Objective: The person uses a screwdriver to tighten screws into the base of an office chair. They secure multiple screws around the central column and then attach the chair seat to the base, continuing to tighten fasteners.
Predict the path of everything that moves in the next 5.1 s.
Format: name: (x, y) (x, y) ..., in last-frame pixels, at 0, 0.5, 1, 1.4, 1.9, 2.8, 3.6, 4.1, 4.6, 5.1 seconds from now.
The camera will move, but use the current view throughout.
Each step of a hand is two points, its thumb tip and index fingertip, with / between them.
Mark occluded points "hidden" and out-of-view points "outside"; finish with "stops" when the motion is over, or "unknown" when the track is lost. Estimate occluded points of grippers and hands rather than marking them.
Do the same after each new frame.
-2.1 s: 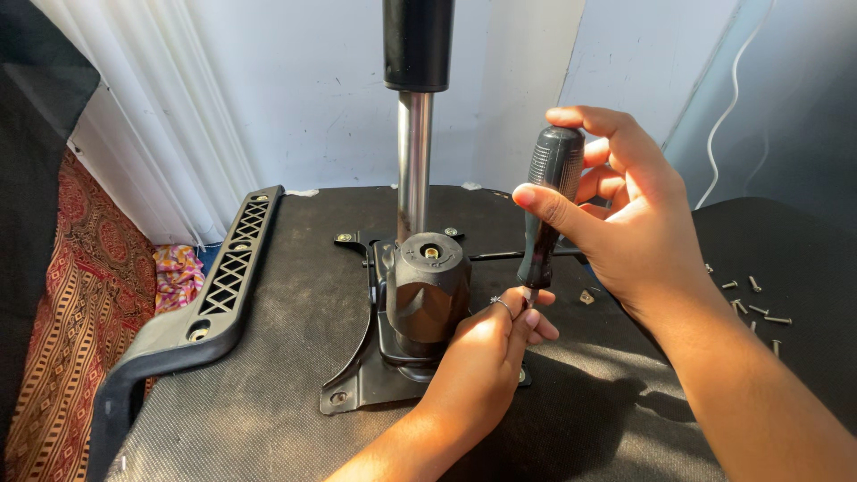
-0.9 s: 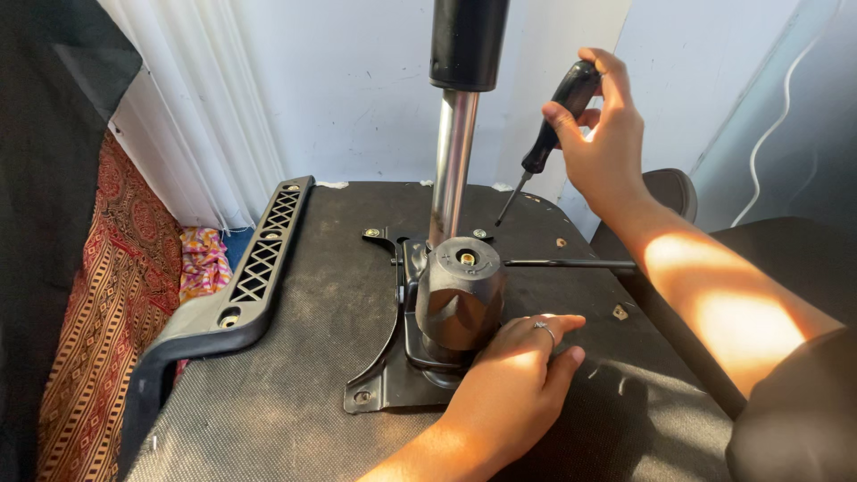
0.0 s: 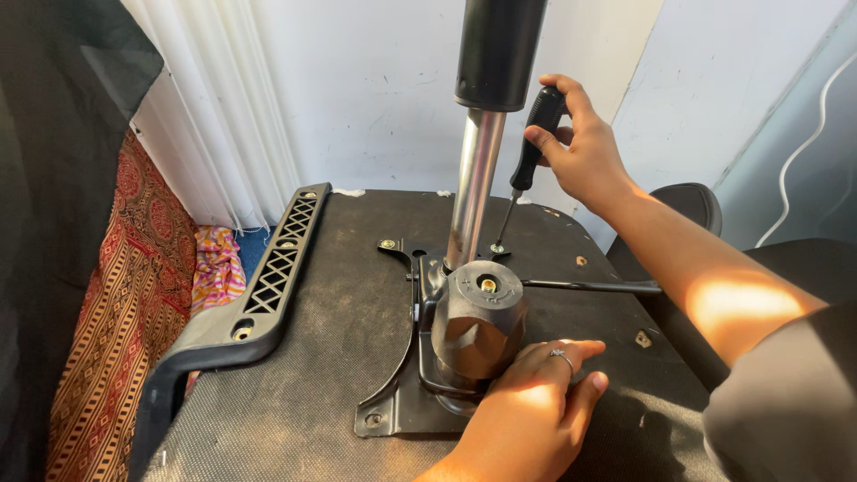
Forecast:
right hand: (527, 133)/(542, 82) (533, 138)/(536, 90) (522, 141)/(531, 95) (511, 132)/(525, 83) (524, 121)/(545, 77) (508, 120)/(533, 83) (509, 131)/(532, 93) (530, 130)/(545, 93) (529, 124)/(546, 89) (522, 129)/(532, 87)

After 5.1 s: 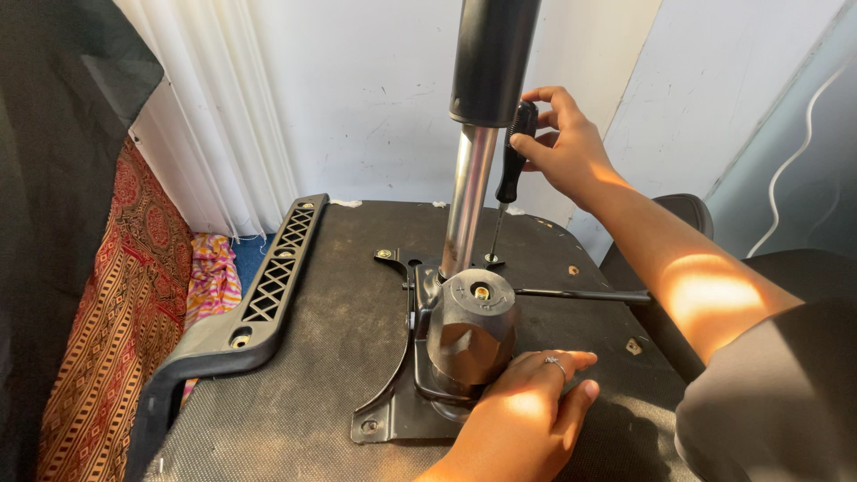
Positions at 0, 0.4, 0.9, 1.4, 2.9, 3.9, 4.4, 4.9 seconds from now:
black-handled screwdriver: (510, 177) (513, 177) (513, 176) (513, 176) (638, 130) (568, 114) (520, 127) (514, 110)
left hand: (592, 390)/(584, 364) (593, 389)/(586, 359) (590, 389)/(585, 361) (609, 435)/(639, 413) (494, 296)/(484, 269) (496, 305)/(486, 276) (489, 303)/(486, 279) (489, 307)/(486, 282)
right hand: (514, 140)/(525, 100) (521, 143)/(526, 96) (519, 139)/(530, 94) (511, 151)/(533, 96) (726, 45)/(761, 10) (592, 40)/outside (549, 16)/outside (561, 5)/outside

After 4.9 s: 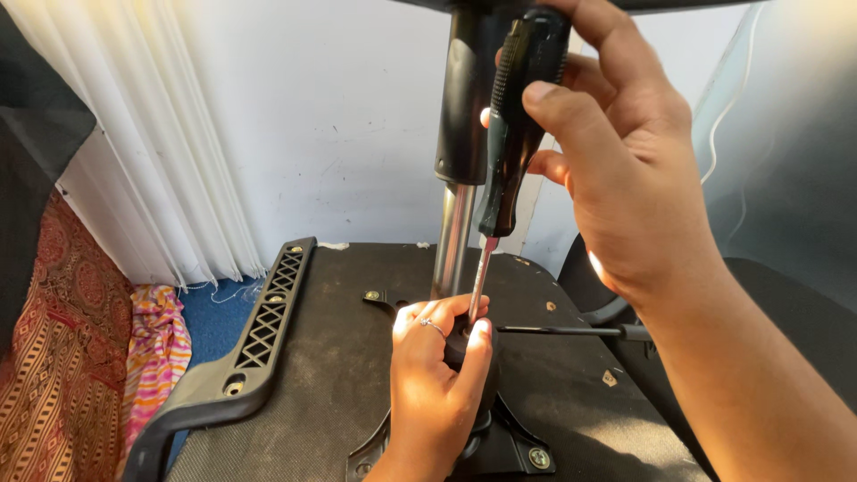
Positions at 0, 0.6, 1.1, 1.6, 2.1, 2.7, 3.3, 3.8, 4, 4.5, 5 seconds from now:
black-handled screwdriver: (508, 171) (499, 190) (510, 192) (515, 196) (511, 193) (522, 195) (519, 194) (511, 193) (501, 192) (509, 192) (491, 200)
right hand: (543, 103)/(545, 14) (514, 104)/(518, 9) (499, 100)/(539, 16) (506, 89)/(521, 12) (485, 104)/outside (494, 82)/(520, 30) (483, 85)/(512, 34) (483, 82)/outside (469, 105)/(497, 12) (485, 80)/(518, 5) (467, 106)/(487, 21)

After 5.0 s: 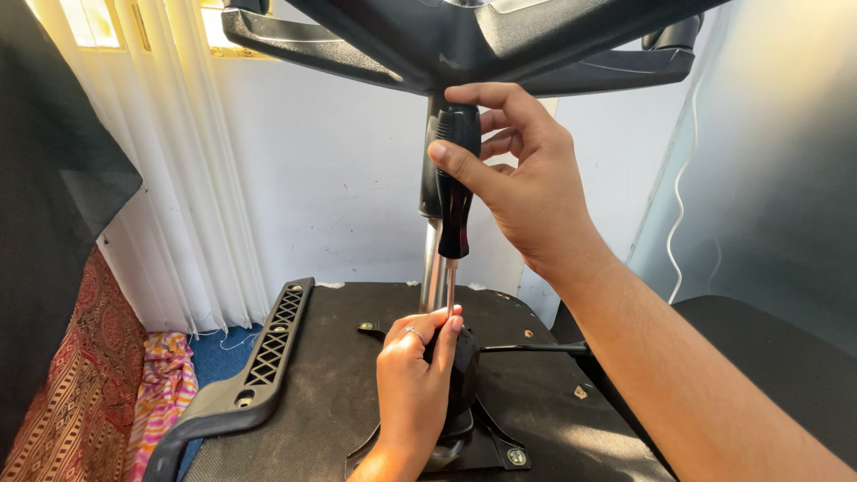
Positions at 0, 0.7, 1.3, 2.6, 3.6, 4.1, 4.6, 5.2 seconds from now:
right hand: (435, 154)/(447, 100) (445, 154)/(469, 103) (469, 139)/(472, 95) (474, 147)/(479, 94) (486, 133)/(480, 92) (458, 145)/(468, 85) (440, 162)/(466, 104) (449, 155)/(466, 102)

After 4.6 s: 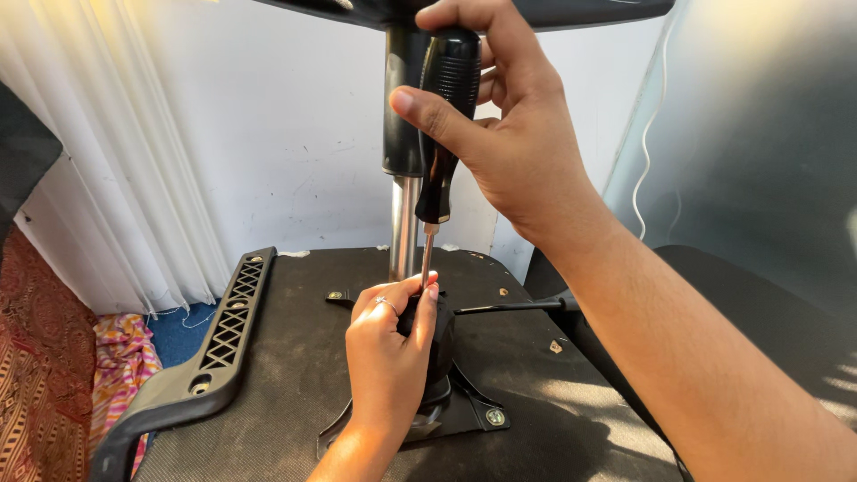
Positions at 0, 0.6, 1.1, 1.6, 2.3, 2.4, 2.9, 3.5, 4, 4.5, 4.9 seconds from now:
right hand: (397, 111)/(424, 39) (408, 102)/(424, 37) (420, 74)/(429, 14) (413, 78)/(412, 0) (390, 83)/(413, 7) (400, 73)/(419, 7) (405, 82)/(424, 16) (408, 85)/(443, 27) (392, 103)/(417, 23) (407, 92)/(437, 36) (420, 84)/(436, 46)

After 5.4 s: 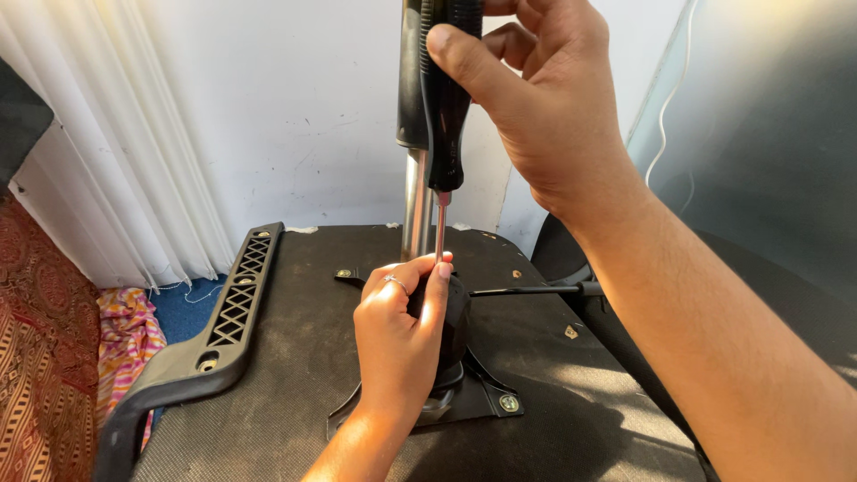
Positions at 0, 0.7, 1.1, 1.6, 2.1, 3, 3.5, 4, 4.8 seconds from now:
black-handled screwdriver: (446, 137) (457, 139) (452, 137) (455, 140) (468, 141) (659, 266) (709, 350) (719, 410) (703, 382)
left hand: (444, 268)/(442, 263) (447, 269)/(446, 264) (448, 273)/(445, 263) (449, 275)/(445, 265) (472, 283)/(440, 255) (475, 298)/(470, 277) (467, 303)/(459, 280) (464, 304)/(451, 278) (463, 292)/(457, 271)
right hand: (442, 48)/(449, 2) (429, 47)/outside (438, 28)/outside (460, 41)/outside (455, 65)/outside (661, 183)/(690, 160) (691, 292)/(698, 288) (672, 353)/(679, 355) (667, 351)/(678, 351)

